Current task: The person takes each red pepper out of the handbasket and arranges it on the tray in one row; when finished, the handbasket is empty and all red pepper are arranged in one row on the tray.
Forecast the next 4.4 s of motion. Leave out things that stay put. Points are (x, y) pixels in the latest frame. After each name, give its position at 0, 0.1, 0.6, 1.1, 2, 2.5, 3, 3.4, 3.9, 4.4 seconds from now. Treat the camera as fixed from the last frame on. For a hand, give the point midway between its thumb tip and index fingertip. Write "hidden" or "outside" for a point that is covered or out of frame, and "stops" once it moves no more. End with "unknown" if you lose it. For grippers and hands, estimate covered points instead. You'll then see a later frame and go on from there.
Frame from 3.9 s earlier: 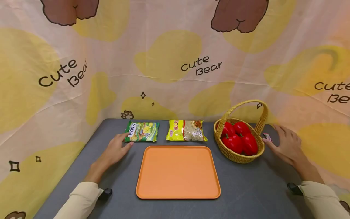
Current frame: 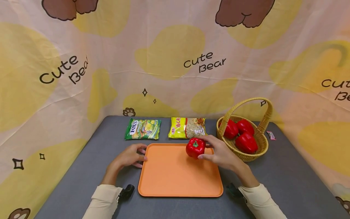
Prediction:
red bell pepper: (195, 148) (192, 148) (177, 150) (166, 151) (159, 149) stops
right hand: (196, 148) (192, 149) (177, 150) (166, 150) (158, 147) (156, 147) (160, 143) (181, 142) (210, 138) (230, 133)

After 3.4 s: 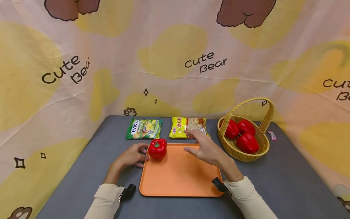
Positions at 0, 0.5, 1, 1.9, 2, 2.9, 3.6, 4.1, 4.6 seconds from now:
red bell pepper: (248, 144) (248, 144) (248, 144) (247, 143) (246, 142) (246, 142) (248, 135) (247, 130) (236, 130)
right hand: (182, 141) (211, 138) (231, 133) (243, 136) (242, 136) (241, 138) (245, 131) (247, 128) (237, 131)

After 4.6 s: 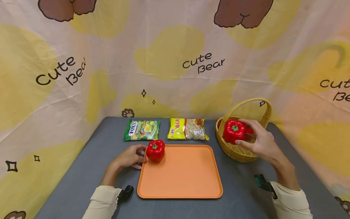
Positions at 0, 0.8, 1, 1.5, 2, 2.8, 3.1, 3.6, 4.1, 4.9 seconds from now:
red bell pepper: (235, 131) (201, 142) (195, 144) (185, 148) (180, 149) (176, 150) stops
right hand: (235, 131) (201, 142) (195, 144) (185, 146) (179, 147) (175, 149) (174, 149) (173, 150) (173, 150) (200, 146)

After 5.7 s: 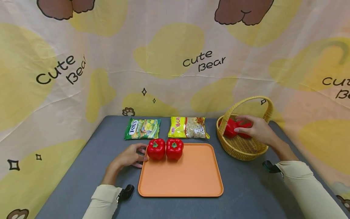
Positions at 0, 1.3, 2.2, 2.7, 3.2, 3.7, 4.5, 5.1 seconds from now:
red bell pepper: (230, 128) (230, 132) (231, 135) (233, 135) (240, 134) (234, 141) (209, 146) (198, 149)
right hand: (234, 124) (228, 126) (231, 130) (233, 129) (240, 129) (233, 137) (207, 144) (196, 148)

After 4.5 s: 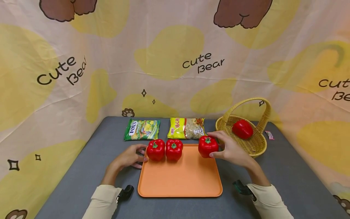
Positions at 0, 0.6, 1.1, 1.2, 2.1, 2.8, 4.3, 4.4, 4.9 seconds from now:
red bell pepper: (208, 147) (197, 149) (195, 150) (195, 150) (193, 151) stops
right hand: (206, 145) (195, 148) (194, 149) (193, 149) (193, 151) (192, 150) (224, 138) (227, 136) (235, 123)

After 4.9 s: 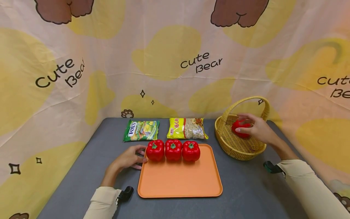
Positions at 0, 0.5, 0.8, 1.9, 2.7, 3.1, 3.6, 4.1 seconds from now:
red bell pepper: (242, 128) (241, 128) (241, 128) (237, 132) (242, 131) (243, 133) (240, 136) (230, 141)
right hand: (234, 122) (234, 119) (234, 120) (231, 129) (240, 127) (244, 129) (243, 133) (232, 139)

